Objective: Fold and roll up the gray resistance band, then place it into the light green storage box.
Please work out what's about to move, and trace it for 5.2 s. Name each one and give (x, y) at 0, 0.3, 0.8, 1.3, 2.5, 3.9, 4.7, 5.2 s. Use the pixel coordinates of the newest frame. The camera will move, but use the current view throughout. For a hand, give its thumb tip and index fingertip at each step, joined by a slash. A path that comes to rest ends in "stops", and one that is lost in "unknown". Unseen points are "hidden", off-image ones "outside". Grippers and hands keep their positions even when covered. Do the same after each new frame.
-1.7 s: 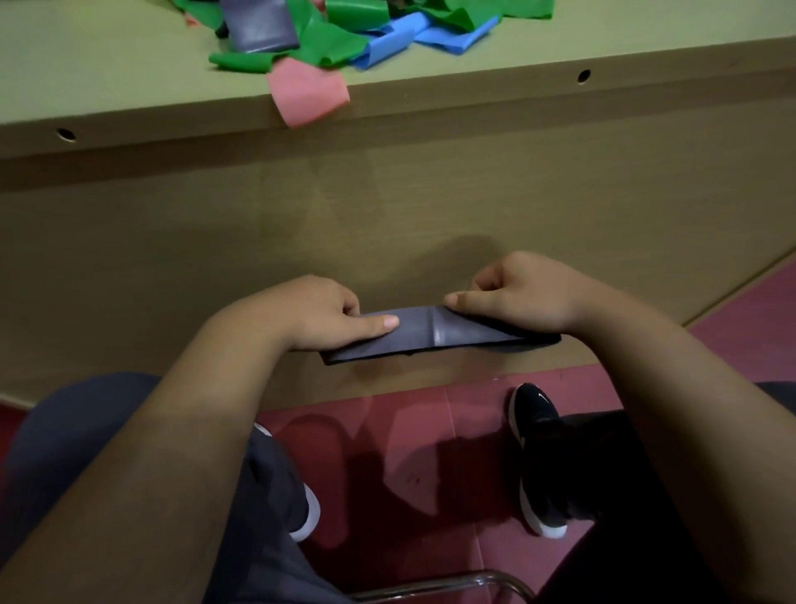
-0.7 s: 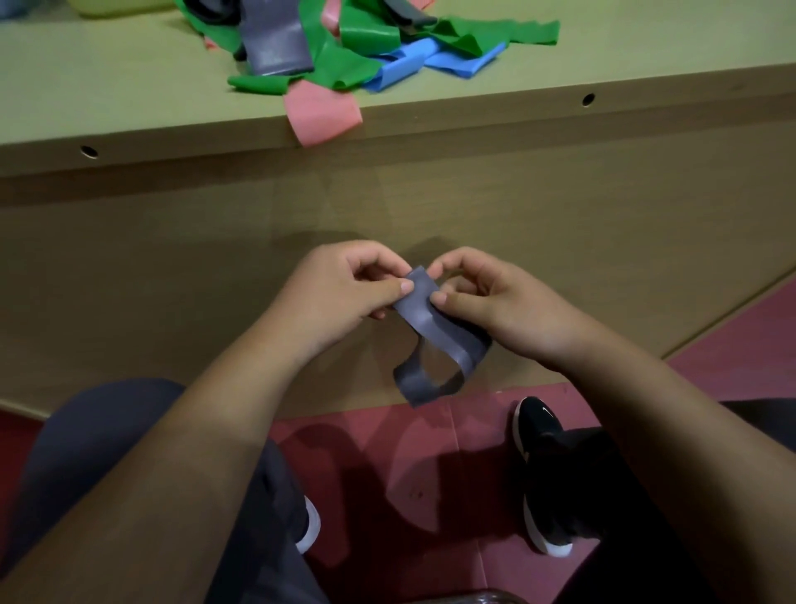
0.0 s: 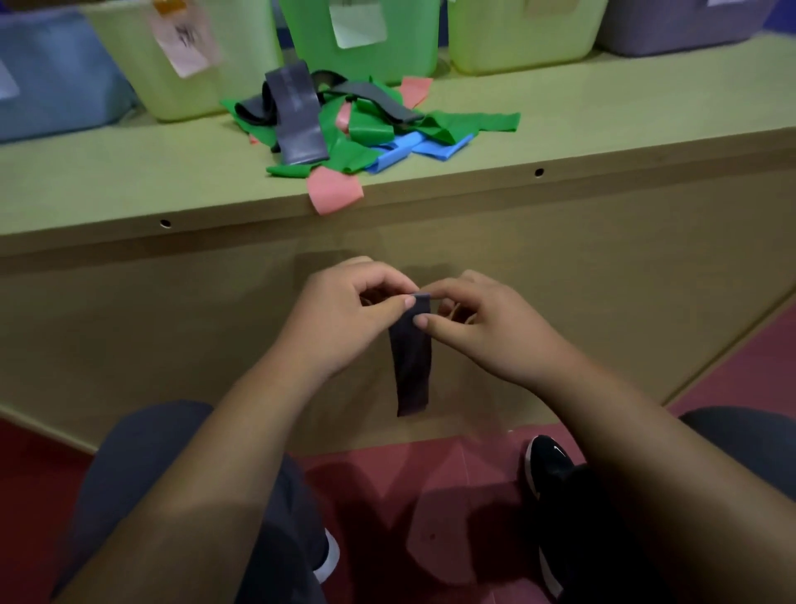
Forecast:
gray resistance band: (412, 352) (409, 328) (396, 287) (388, 281) (398, 370) (437, 384) (458, 404) (468, 415)
gray resistance band: (296, 115) (296, 115) (296, 115) (299, 124) (343, 367) (369, 370) (374, 401) (381, 387)
left hand: (407, 302)/(415, 296) (397, 253)/(402, 246) (312, 137)/(290, 123) (289, 121)/(281, 113) (290, 281)/(279, 313) (354, 317)/(356, 319) (361, 376)/(318, 392) (354, 371)/(326, 392)
right hand: (424, 322)/(414, 304) (417, 276)/(408, 275) (395, 222)/(390, 231) (385, 217)/(383, 228) (331, 292)/(327, 280) (374, 317)/(382, 318) (389, 373)/(405, 374) (385, 350)/(396, 359)

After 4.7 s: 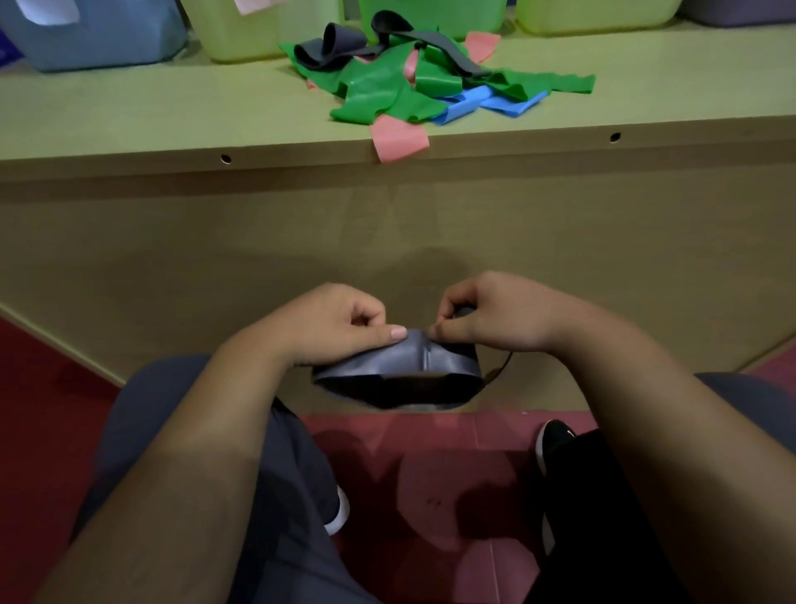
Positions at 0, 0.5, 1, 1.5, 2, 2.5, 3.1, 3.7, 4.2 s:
gray resistance band: (500, 367) (510, 379) (482, 363) (484, 370) (479, 352) (457, 340) (438, 336) stops
gray resistance band: (400, 364) (408, 353) (442, 341) (423, 344) (426, 352) (389, 350) (416, 359) (415, 360) (406, 354)
left hand: (404, 331)/(359, 343) (397, 326)/(365, 344) (402, 294)/(411, 304) (417, 306)/(420, 298) (408, 305)/(411, 297) (400, 304)/(410, 291) (406, 303)/(414, 293) (403, 294)/(412, 286) (402, 291)/(410, 283)
right hand: (432, 330)/(447, 334) (431, 307)/(440, 317) (431, 288)/(437, 300) (427, 295)/(435, 306) (434, 283)/(434, 284) (442, 309)/(426, 296) (429, 300)/(420, 287) (424, 298)/(418, 286) (425, 295)/(420, 285)

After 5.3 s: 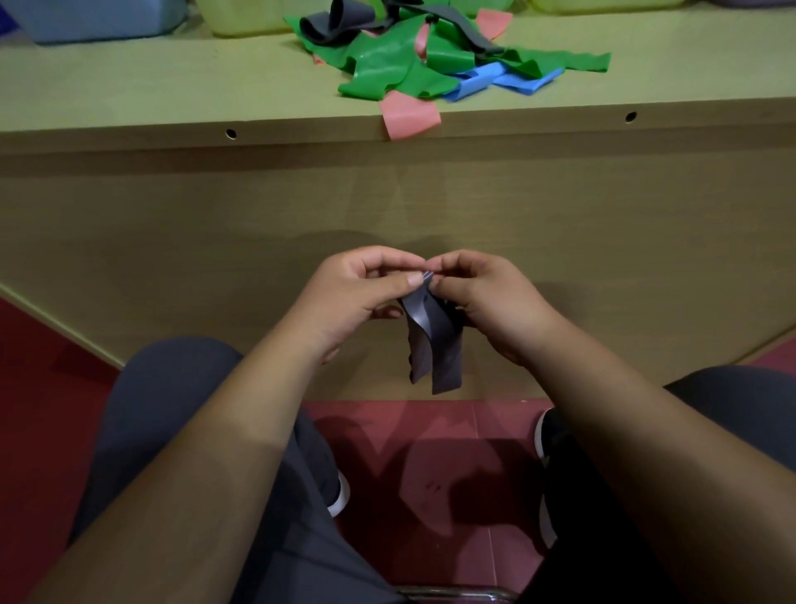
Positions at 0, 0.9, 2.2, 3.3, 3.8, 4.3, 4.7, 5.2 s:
gray resistance band: (444, 331) (431, 306) (422, 306) (463, 220) (509, 184) (528, 180) (528, 185) (520, 185)
gray resistance band: (419, 339) (424, 312) (421, 308) (462, 223) (508, 187) (527, 183) (527, 188) (519, 188)
gray resistance band: (443, 14) (443, 14) (443, 14) (443, 14) (443, 14) (480, 45) (478, 43) outside
left hand: (416, 280)/(421, 268) (401, 268)/(401, 255) (400, 244)/(406, 229) (404, 122)/(418, 113) outside (478, 39)/(491, 30) (473, 15)/(484, 25) outside
right hand: (434, 284)/(426, 272) (441, 262)/(434, 255) (440, 258)/(438, 253) (485, 146)/(479, 135) (535, 106)/(535, 96) (553, 98)/(553, 91) (550, 106)/(549, 99) (542, 104)/(539, 97)

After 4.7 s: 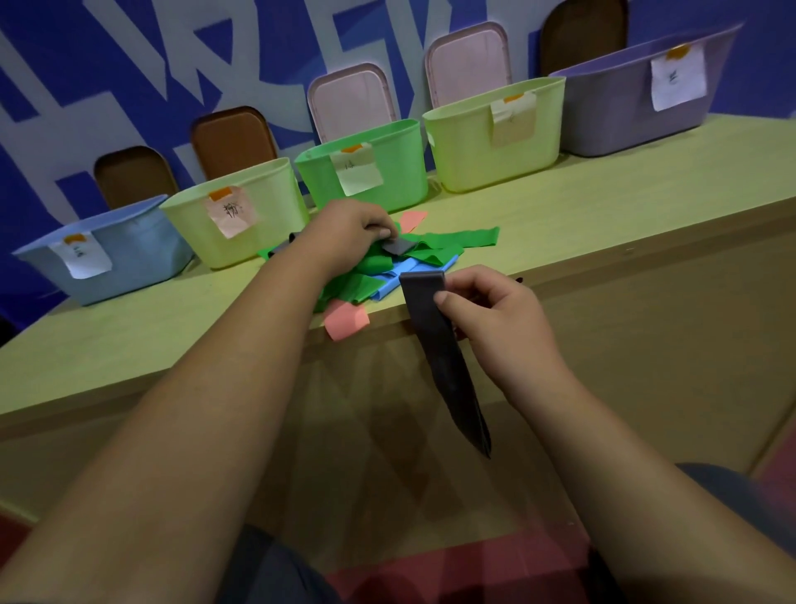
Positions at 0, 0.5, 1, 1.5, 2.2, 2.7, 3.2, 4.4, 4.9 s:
gray resistance band: (445, 361) (439, 363) (418, 387) (368, 416) (398, 431) (382, 455) (406, 474) (427, 482) (441, 501)
gray resistance band: (445, 364) (439, 365) (418, 389) (369, 419) (398, 434) (381, 458) (405, 477) (425, 485) (439, 504)
gray resistance band: (396, 244) (388, 217) (281, 173) (264, 270) (284, 345) (299, 361) (389, 484) (411, 487) (368, 544)
left hand: (383, 233)/(395, 234) (376, 204)/(386, 204) (222, 170)/(223, 155) (194, 240)/(198, 232) (225, 335)/(235, 320) (329, 393)/(338, 390) (367, 406)/(380, 396) (377, 428)/(386, 395) (380, 474)/(387, 430)
right hand: (443, 299)/(440, 297) (437, 299)/(432, 297) (413, 322)/(408, 322) (370, 355)/(366, 354) (395, 363)/(389, 359) (390, 412)/(383, 409) (400, 426)/(398, 428) (406, 438)/(408, 432) (416, 460)/(415, 454)

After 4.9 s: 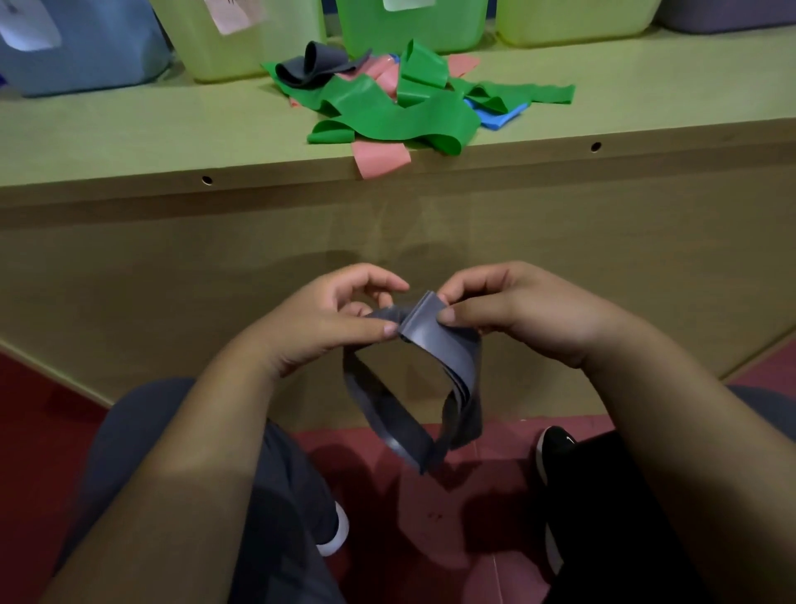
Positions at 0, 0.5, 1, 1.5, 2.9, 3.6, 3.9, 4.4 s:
gray resistance band: (460, 364) (451, 342) (431, 360) (437, 362) (433, 352) (429, 337) (421, 344) (406, 318)
gray resistance band: (458, 366) (448, 346) (428, 361) (434, 364) (430, 354) (427, 339) (420, 345) (406, 321)
gray resistance band: (377, 392) (387, 353) (397, 353) (412, 371) (404, 367) (406, 352) (412, 345) (403, 322)
left hand: (397, 330)/(406, 291) (394, 326)/(404, 291) (396, 332)/(408, 283) (393, 346)/(411, 294) (405, 330)/(410, 275) (398, 299)/(402, 271) (389, 287)/(403, 263) (383, 268)/(392, 239)
right hand: (441, 321)/(439, 316) (447, 310)/(433, 308) (443, 320)/(430, 317) (425, 324)/(425, 321) (415, 307)/(421, 316) (424, 289)/(428, 286) (426, 281)/(416, 271) (424, 275)/(422, 270)

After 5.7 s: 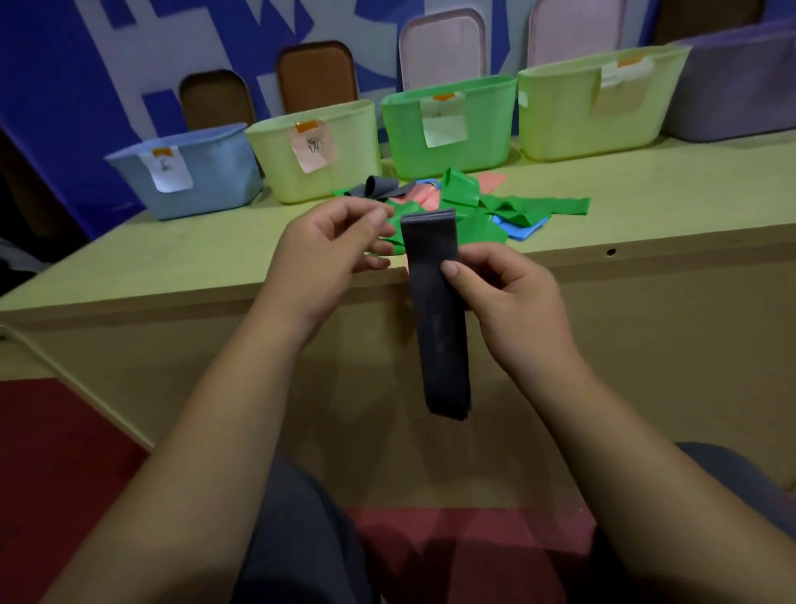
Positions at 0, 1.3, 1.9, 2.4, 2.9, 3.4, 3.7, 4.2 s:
gray resistance band: (439, 316) (446, 324) (461, 304) (450, 326) (467, 371) (477, 391) (485, 422) (474, 420)
gray resistance band: (439, 319) (446, 327) (461, 307) (450, 328) (465, 374) (476, 394) (484, 424) (473, 423)
gray resistance band: (439, 321) (445, 329) (460, 309) (450, 331) (464, 377) (475, 396) (483, 427) (471, 425)
gray resistance band: (377, 189) (389, 189) (370, 166) (324, 170) (381, 304) (443, 424) (505, 488) (442, 447)
left hand: (376, 222)/(386, 218) (400, 197)/(400, 185) (367, 162)/(362, 163) (275, 144)/(289, 137) (356, 302)/(367, 293) (442, 371)/(440, 341) (456, 396)/(462, 376) (460, 420)/(447, 393)
right hand: (451, 269)/(448, 264) (452, 269)/(449, 266) (467, 258)/(463, 255) (452, 283)/(450, 283) (473, 329)/(458, 327) (487, 364)/(481, 365) (488, 384)/(489, 390) (481, 395)/(479, 397)

